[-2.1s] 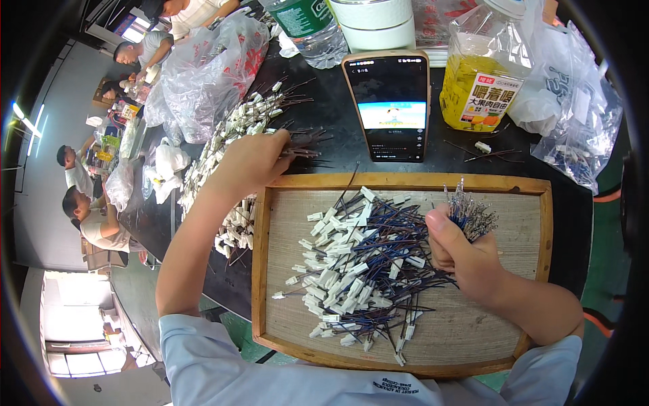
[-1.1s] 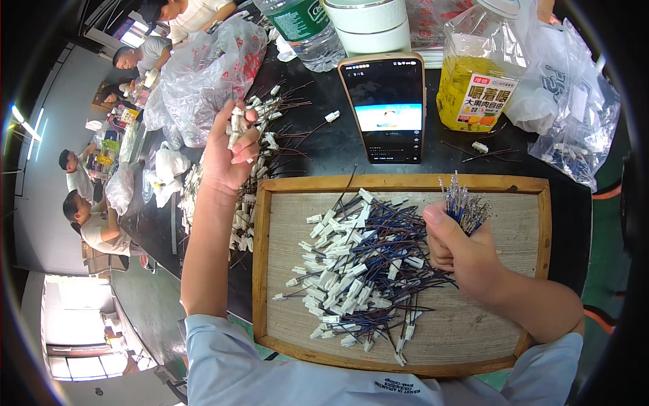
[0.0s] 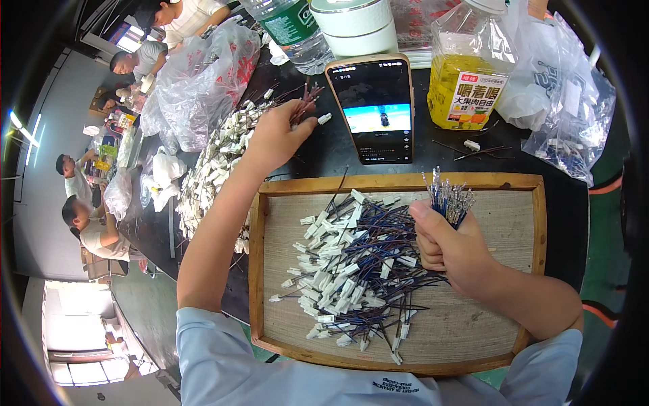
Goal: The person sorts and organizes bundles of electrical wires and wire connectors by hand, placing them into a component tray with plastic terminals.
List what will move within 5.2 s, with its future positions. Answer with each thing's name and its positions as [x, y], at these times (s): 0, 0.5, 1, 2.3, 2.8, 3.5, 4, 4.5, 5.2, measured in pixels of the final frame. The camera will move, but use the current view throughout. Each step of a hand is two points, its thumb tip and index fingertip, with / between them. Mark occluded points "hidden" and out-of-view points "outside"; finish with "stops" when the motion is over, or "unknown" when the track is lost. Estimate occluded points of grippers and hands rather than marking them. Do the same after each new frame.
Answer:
bundle of blue wires with metal terminals: [448, 205] [448, 204] [452, 204] [436, 207] [437, 207] [434, 201] [459, 235] [461, 238] [451, 247]
bunch of brown wires with white connectors: [301, 110] [296, 104] [322, 112] [261, 143] [263, 146] [255, 154] [312, 205] [325, 216] [337, 235]
white connector with brown wire: [324, 119] [324, 119] [334, 128] hidden hidden hidden hidden hidden hidden
white connector with wire leads: hidden hidden hidden hidden hidden hidden [341, 222] [359, 239] [377, 260]
left hand: [315, 123]/[312, 118] [306, 119]/[306, 115] [335, 122]/[309, 133] [256, 123]/[263, 124] [257, 124]/[263, 129] [246, 128]/[259, 122] [324, 201]/[342, 210] [351, 226]/[354, 226] [372, 261]/[362, 253]
right hand: [417, 205]/[436, 238] [415, 206]/[435, 239] [418, 206]/[435, 238] [407, 216]/[429, 242] [408, 215]/[429, 241] [415, 211]/[400, 219] [408, 248]/[411, 235] [405, 252]/[408, 245] [396, 264]/[394, 252]

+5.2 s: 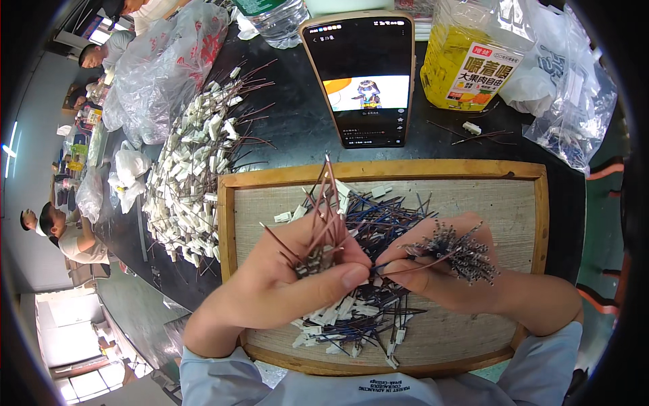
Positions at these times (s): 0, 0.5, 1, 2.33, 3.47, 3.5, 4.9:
bundle of blue wires with metal terminals: [458, 254] [466, 228] [447, 201] [460, 256] [463, 238] [454, 238] [462, 252]
bunch of brown wires with white connectors: [318, 246] [265, 212] [277, 214] [326, 241] [263, 198] [263, 198] [316, 235]
white connector with wire leads: [369, 272] [327, 245] hidden hidden hidden hidden hidden
white connector with wire leads: hidden hidden [306, 206] [335, 293] [342, 265] [341, 266] hidden
left hand: [364, 276]/[350, 266] [303, 228]/[311, 231] [279, 175]/[299, 164] [344, 272]/[348, 254] [263, 164]/[278, 179] [261, 159]/[276, 174] [346, 251]/[343, 238]
right hand: [392, 275]/[389, 261] [399, 254]/[402, 248] [419, 216]/[414, 213] [396, 280]/[398, 267] [395, 269]/[398, 251] [393, 269]/[395, 248] [400, 276]/[403, 262]

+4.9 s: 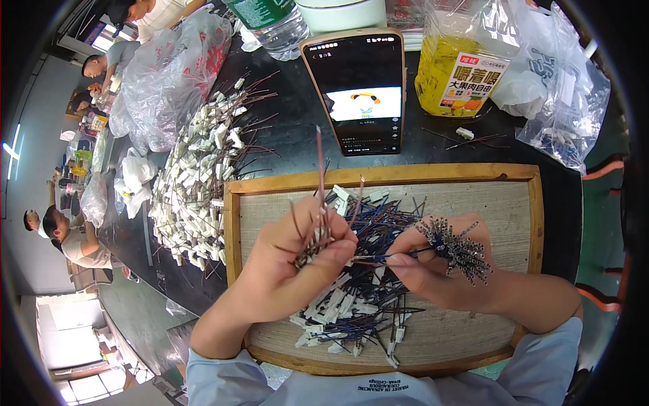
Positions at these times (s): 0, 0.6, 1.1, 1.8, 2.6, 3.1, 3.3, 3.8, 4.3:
bundle of blue wires with metal terminals: [454, 250] [431, 279] [459, 236] [468, 201] [446, 233] [440, 256] [430, 256] [430, 227] [461, 239]
bunch of brown wires with white connectors: [316, 235] [349, 267] [301, 230] [285, 200] [314, 229] [340, 258] [336, 257] [273, 204] [298, 227]
white connector with wire leads: [348, 260] [373, 272] [333, 249] hidden hidden hidden hidden hidden hidden
white connector with wire leads: hidden hidden hidden [297, 205] [348, 256] [372, 266] [369, 263] [337, 259] hidden
left hand: [344, 251]/[342, 239] [359, 273]/[356, 257] [321, 238]/[321, 231] [278, 173]/[304, 186] [349, 246]/[338, 234] [359, 276]/[357, 258] [356, 274]/[355, 257] [266, 167]/[304, 168] [317, 228]/[337, 235]
right hand: [395, 274]/[398, 260] [391, 289]/[387, 266] [397, 248]/[399, 237] [447, 195]/[412, 212] [396, 263]/[400, 254] [386, 287]/[390, 272] [381, 283]/[385, 269] [397, 246]/[407, 228] [399, 261]/[403, 245]

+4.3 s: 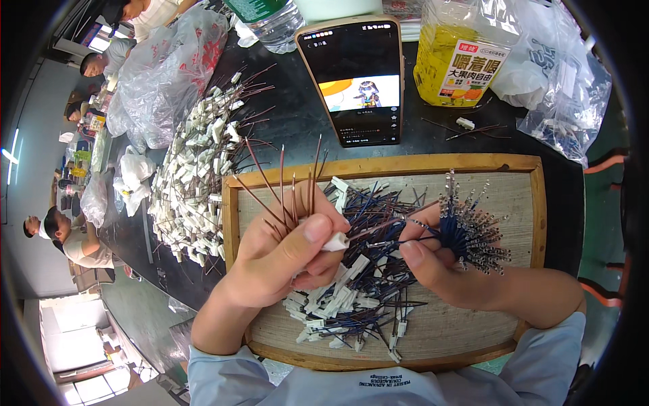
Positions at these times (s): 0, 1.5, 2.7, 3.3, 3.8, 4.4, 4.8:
bundle of blue wires with metal terminals: [464, 231] [463, 283] [452, 218] [451, 214] [454, 233] [473, 235] [458, 245]
bunch of brown wires with white connectors: [297, 218] [310, 240] [255, 194] [292, 204] [300, 215] [309, 225] [319, 254]
white connector with wire leads: [336, 243] [356, 261] [314, 240] hidden hidden hidden hidden
white connector with wire leads: hidden hidden hidden hidden hidden [346, 238] [367, 251]
left hand: [317, 219]/[337, 227] [347, 246]/[350, 236] [235, 157]/[278, 168] [282, 169]/[306, 174] [306, 190]/[339, 177] [324, 231]/[362, 221] [361, 242]/[370, 227]
right hand: [401, 254]/[405, 237] [408, 283]/[397, 246] [392, 247]/[394, 236] [402, 239]/[400, 233] [395, 259]/[398, 246] [405, 249]/[407, 236] [395, 257]/[398, 241]

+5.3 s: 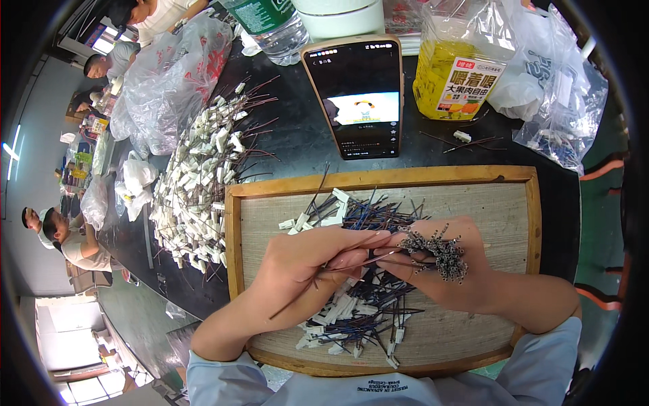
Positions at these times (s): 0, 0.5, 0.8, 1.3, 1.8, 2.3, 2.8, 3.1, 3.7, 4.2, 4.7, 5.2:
bundle of blue wires with metal terminals: [438, 254] [453, 215] [438, 240] [441, 228] [452, 257] [423, 266] [443, 229] [442, 210] [411, 226] [434, 217] [440, 237] [444, 249]
bunch of brown wires with white connectors: [322, 269] [298, 245] [265, 203] [295, 222] [310, 242] [356, 278] [318, 255] [313, 257] [251, 212] [283, 203] [312, 228] [341, 268]
white connector with wire leads: [360, 260] [342, 234] hidden hidden hidden hidden hidden hidden hidden hidden hidden hidden
white connector with wire leads: hidden hidden hidden hidden [342, 261] [353, 248] [364, 237] [338, 227] hidden hidden hidden hidden
left hand: [360, 254]/[373, 239] [325, 230]/[348, 206] [248, 169]/[283, 163] [272, 183]/[313, 205] [334, 242]/[336, 244] [369, 264]/[357, 258] [343, 233]/[337, 229] [342, 238]/[326, 228] [244, 163]/[253, 191] [287, 178]/[308, 197] [344, 241]/[346, 225] [363, 268]/[365, 250]
right hand: [386, 267]/[392, 253] [401, 232]/[406, 226] [387, 263]/[393, 254] [401, 248]/[405, 238] [389, 277]/[392, 264] [387, 287]/[388, 272] [393, 247]/[399, 242] [398, 230]/[395, 237] [384, 251]/[381, 239] [396, 240]/[395, 241] [389, 264]/[392, 256] [384, 279]/[384, 268]

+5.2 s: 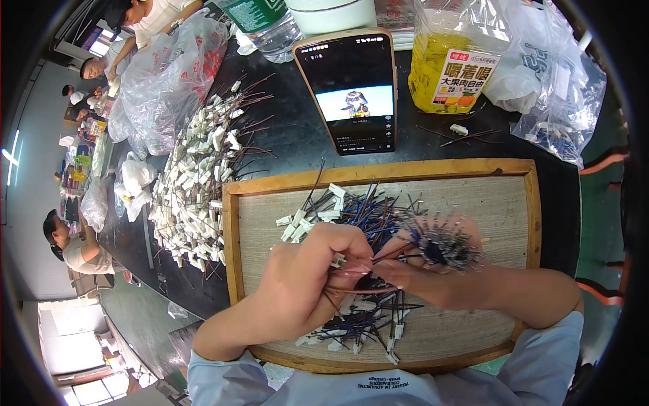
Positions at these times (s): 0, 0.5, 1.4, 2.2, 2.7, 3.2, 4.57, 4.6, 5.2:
bundle of blue wires with metal terminals: [442, 244] [452, 231] [443, 248] [438, 266] [435, 249] [426, 242] [443, 262] [440, 258] [431, 239]
bunch of brown wires with white connectors: [338, 264] [284, 233] [285, 211] [323, 253] [307, 265] [265, 213] [339, 288] [338, 288] [264, 206]
white connector with wire leads: hidden hidden hidden hidden hidden hidden [375, 270] [374, 270] [310, 250]
left hand: [360, 264]/[360, 245] [309, 233]/[308, 228] [314, 204]/[329, 211] [358, 261]/[357, 231] [345, 256]/[345, 244] [255, 170]/[271, 190] [362, 269]/[363, 244] [361, 270]/[363, 246] [256, 188]/[281, 207]
right hand: [381, 275]/[381, 263] [392, 245]/[392, 234] [389, 261]/[392, 252] [384, 277]/[390, 265] [386, 275]/[387, 262] [380, 266]/[380, 255] [386, 283]/[386, 260] [384, 282]/[385, 260] [381, 269]/[384, 259]

